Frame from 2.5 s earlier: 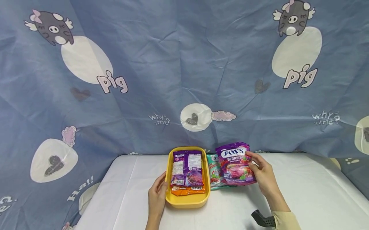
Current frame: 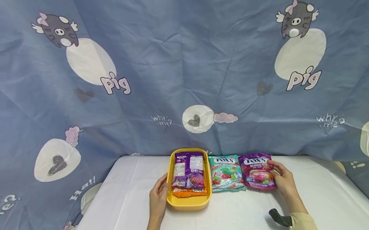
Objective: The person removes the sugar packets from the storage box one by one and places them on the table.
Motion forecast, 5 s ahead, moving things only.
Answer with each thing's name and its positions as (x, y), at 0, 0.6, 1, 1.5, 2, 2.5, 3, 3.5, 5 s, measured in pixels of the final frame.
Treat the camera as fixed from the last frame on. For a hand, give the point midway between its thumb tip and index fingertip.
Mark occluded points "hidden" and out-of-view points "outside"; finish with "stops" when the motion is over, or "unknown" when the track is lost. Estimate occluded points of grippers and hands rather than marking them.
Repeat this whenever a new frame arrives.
right hand: (266, 166) (267, 169) (267, 171) (268, 168) (258, 162) (236, 164) (226, 164) (217, 164) (192, 170)

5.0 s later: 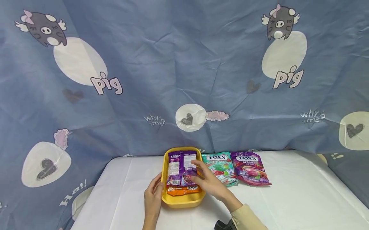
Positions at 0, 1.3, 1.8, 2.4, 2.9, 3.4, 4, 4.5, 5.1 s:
purple Fox's berries candy packet: (182, 169) (182, 169) (182, 168) (181, 167) (181, 166) (183, 165) (188, 162) (196, 163) (201, 166)
right hand: (187, 168) (182, 164) (183, 165) (183, 162) (183, 161) (187, 159) (194, 158) (203, 159) (208, 161)

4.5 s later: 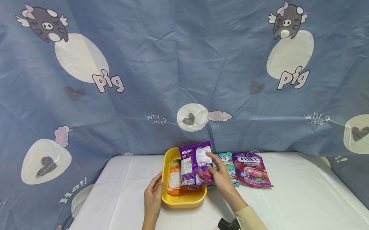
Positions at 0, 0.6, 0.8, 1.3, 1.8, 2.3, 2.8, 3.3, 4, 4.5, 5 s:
purple Fox's berries candy packet: (197, 164) (202, 166) (203, 167) (207, 169) (211, 172) (214, 174) (218, 176) (221, 178) (225, 184) (226, 190) (228, 196)
right hand: (204, 159) (209, 162) (211, 163) (214, 165) (219, 168) (222, 170) (226, 172) (230, 175) (233, 179) (235, 185) (238, 191)

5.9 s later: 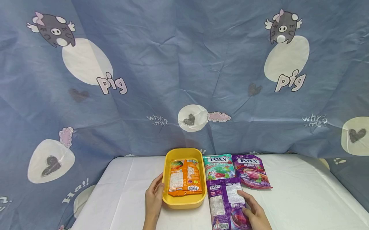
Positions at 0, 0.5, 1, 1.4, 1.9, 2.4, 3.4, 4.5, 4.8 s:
right hand: (236, 200) (235, 202) (234, 203) (234, 204) (234, 204) (234, 201) (226, 188) (203, 181) (197, 181)

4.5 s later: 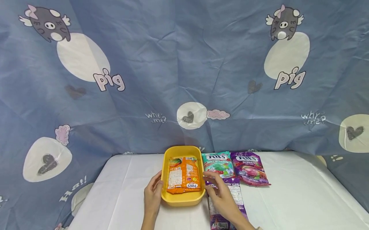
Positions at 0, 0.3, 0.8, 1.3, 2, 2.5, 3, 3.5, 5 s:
right hand: (202, 179) (196, 179) (188, 179) (185, 173) (181, 170) (180, 173) (179, 176) (181, 170) (179, 166)

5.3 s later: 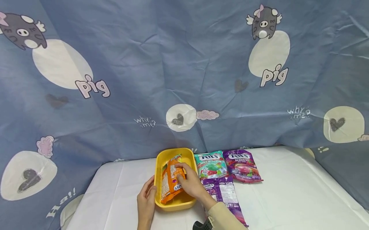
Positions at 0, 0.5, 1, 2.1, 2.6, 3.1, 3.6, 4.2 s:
orange Fox's candy packet: (173, 179) (173, 178) (173, 176) (178, 172) (183, 172) (186, 173) (191, 174) (199, 174)
right hand: (172, 169) (173, 169) (174, 168) (181, 165) (186, 165) (190, 165) (196, 166) (204, 167)

